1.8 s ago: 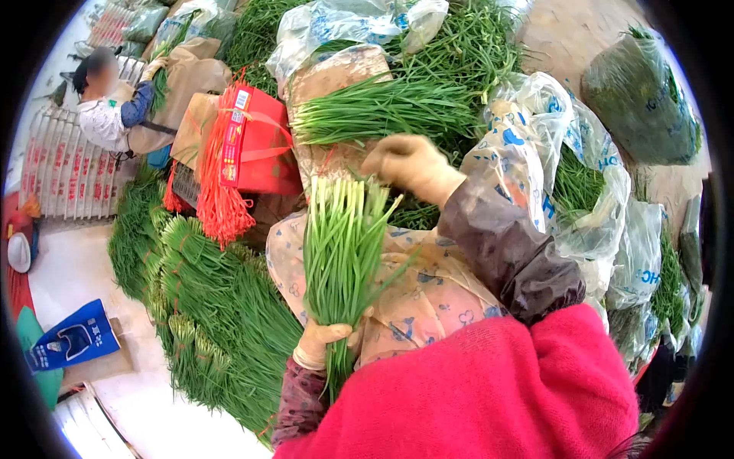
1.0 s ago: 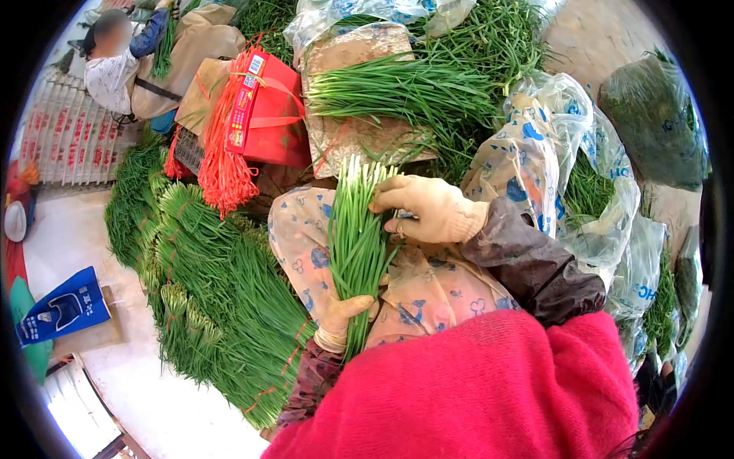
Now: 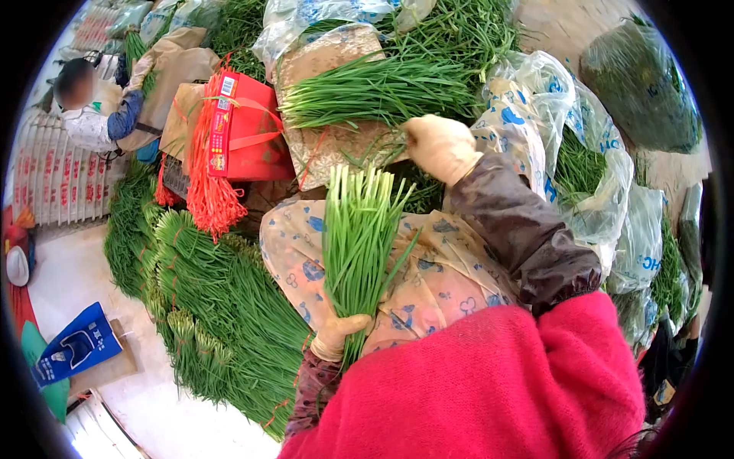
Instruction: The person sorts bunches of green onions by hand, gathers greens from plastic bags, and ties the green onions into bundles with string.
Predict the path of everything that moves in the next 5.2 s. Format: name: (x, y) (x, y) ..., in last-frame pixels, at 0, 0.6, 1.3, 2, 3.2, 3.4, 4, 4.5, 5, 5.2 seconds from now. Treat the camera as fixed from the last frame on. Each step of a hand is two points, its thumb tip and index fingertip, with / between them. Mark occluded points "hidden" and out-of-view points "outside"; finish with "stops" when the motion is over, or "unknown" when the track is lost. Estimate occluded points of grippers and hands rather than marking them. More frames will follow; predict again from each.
handful of trimmed green onions: (358, 247) (360, 249) (371, 243) (370, 233) (438, 87) (335, 253) (390, 271) (211, 270) (243, 163) (247, 126)
left hand: (370, 316)/(359, 268) (370, 319)/(360, 271) (377, 322)/(372, 266) (366, 312)/(363, 259) (319, 289)/(296, 207) (228, 328)/(219, 129) (352, 255)/(368, 193) (143, 262)/(115, 236) (275, 157)/(205, 118) (235, 168)/(175, 133)
right hand: (416, 145)/(413, 140) (389, 174)/(388, 166) (455, 190)/(350, 147) (465, 162)/(372, 146) outside (266, 154)/(224, 111) (279, 221)/(237, 202) (405, 254)/(367, 218) (279, 209)/(248, 107) (270, 166)/(255, 86)

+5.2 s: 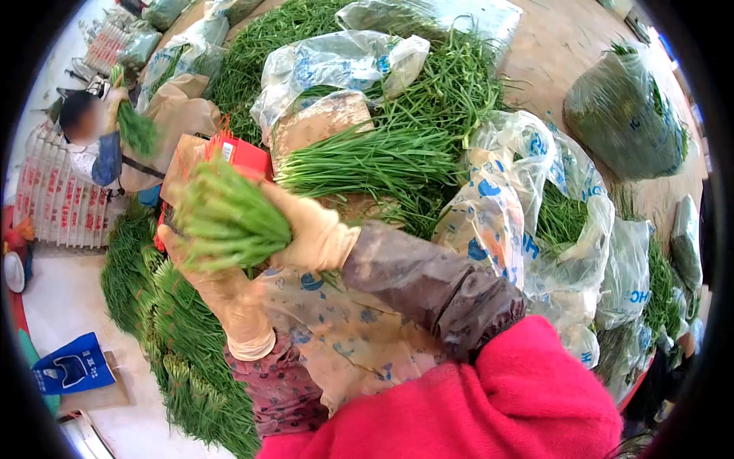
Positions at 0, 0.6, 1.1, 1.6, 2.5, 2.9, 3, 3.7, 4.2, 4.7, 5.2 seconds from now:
handful of trimmed green onions: (247, 220) (427, 83) (335, 160) hidden hidden hidden hidden hidden hidden hidden hidden
large bundle of green onions: (365, 162) (365, 162) (365, 162) (311, 142) (302, 165) (300, 167) (300, 165) (310, 154) (314, 144) (318, 135) (330, 139)
red tying string: (303, 229) (303, 229) (303, 229) hidden hidden hidden hidden (316, 224) (326, 216) (323, 166) (321, 156)
left hand: (239, 266)/(184, 220) (331, 209)/(324, 209) (353, 200)/(333, 189) (314, 173)/(314, 149) (317, 174)/(312, 150) (317, 175)/(310, 152) (317, 174)/(310, 151) (287, 193)/(279, 178) (316, 226)/(312, 223) (314, 160)/(318, 156) (317, 149)/(319, 155)
right hand: (267, 256)/(252, 183) (433, 97)/(401, 61) (333, 174)/(311, 145) (334, 172)/(319, 148) (326, 135)/(325, 133) (317, 129)/(320, 126) (314, 125)/(319, 122) (317, 141)/(320, 133) (314, 141)/(320, 134) (322, 152)/(323, 132) (316, 150)/(321, 137)

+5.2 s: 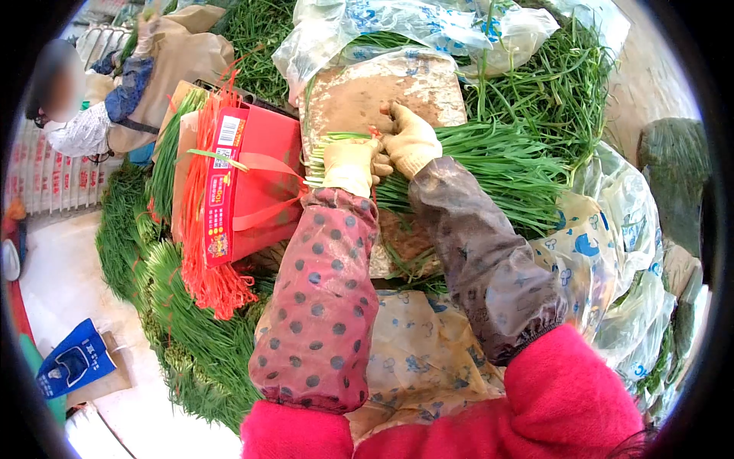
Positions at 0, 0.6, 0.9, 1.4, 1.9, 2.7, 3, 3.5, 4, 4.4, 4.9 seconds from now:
large bundle of green onions: (434, 170) (433, 172) (433, 172) (428, 176) (423, 173) (411, 169) (411, 166) (421, 167) (371, 338) (75, 397) (152, 386)
red tying string: (375, 138) (376, 142) (376, 147) (375, 154) (386, 152) (374, 158) (362, 171) (405, 205) (393, 348) (116, 411) (160, 401)
left hand: (378, 137)/(378, 145) (379, 142)/(378, 147) (384, 149)/(381, 147) (380, 163)/(381, 141) (385, 161)/(385, 146) (393, 211)/(361, 147) (377, 176)/(361, 151) (387, 165)/(378, 137) (358, 340)/(349, 316) (118, 404)/(95, 415) (134, 372)/(135, 370)
right hand: (373, 134)/(381, 113) (383, 145)/(379, 117) (378, 140)/(382, 117) (377, 137)/(376, 115) (387, 158)/(387, 139) (361, 112)/(364, 110) (342, 128)/(343, 129) (415, 221)/(414, 225) (445, 408)/(411, 262) (534, 239)/(518, 197) (375, 289)/(382, 267)

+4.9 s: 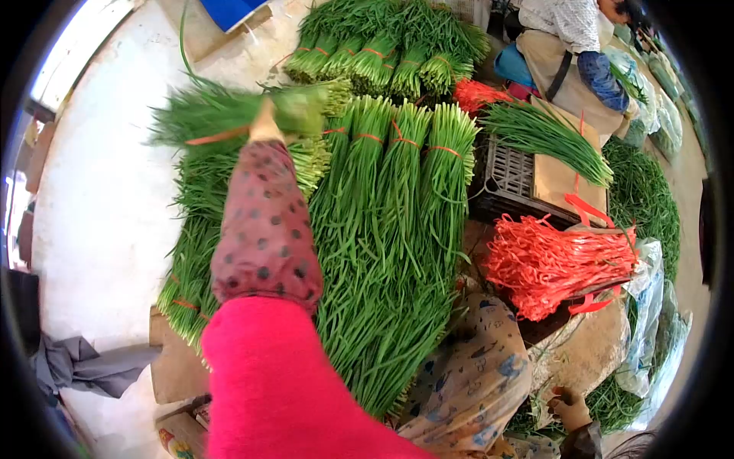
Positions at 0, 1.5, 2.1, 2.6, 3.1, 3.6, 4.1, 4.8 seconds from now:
left hand: (273, 78)/(265, 75) (369, 133)/(383, 111) (589, 326)/(625, 318) outside (565, 457)/(590, 455) outside (574, 458)/outside (612, 447)/(617, 447)
right hand: (556, 401)/(557, 393) outside outside outside outside outside unknown

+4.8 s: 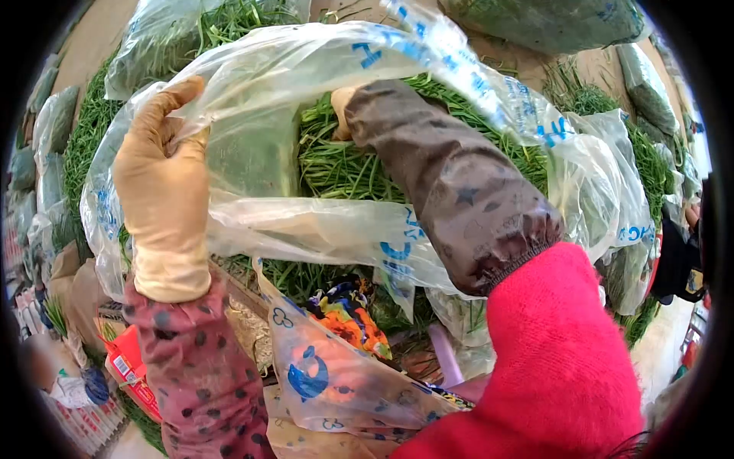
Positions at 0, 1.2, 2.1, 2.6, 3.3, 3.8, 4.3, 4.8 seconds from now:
clear plastic bag of greens with blue print: (384, 155) (429, 182) stops
handful of leafy green onions: hidden (395, 156) (410, 164) (408, 153) (428, 186) (383, 165) (428, 132) (463, 132)
left hand: (206, 126)/(202, 94) (291, 172)/(289, 68) (335, 152)/(335, 139) (318, 135)/(328, 139) (342, 155)/(345, 141) (321, 137)/(326, 146) (361, 155)/(343, 111) (384, 182)/(365, 132)
right hand: (332, 129)/(338, 101) (395, 181)/(383, 168) (417, 221)/(410, 183) (357, 219)/(343, 209) (411, 186)/(419, 171) (368, 172)/(351, 148) (406, 136)/(412, 110) (458, 130)/(463, 105)

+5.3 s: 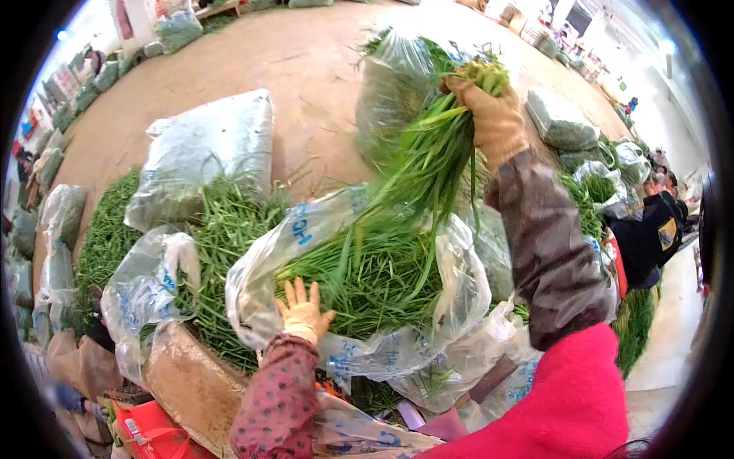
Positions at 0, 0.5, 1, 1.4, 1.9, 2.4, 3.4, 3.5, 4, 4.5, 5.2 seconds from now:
handful of leafy green onions: (430, 155) (220, 418) outside outside (120, 399) (132, 401) outside outside outside outside outside
left hand: (333, 315)/(314, 284) outside/(285, 422) outside/(219, 458) outside (175, 433)/(157, 414) (169, 426)/(141, 405) outside outside outside outside outside
right hand: (457, 85)/(462, 78) outside outside outside/(224, 447) (155, 449)/(137, 425) (143, 427)/(137, 408) outside outside (232, 425)/(221, 434) (214, 387)/(210, 384) outside

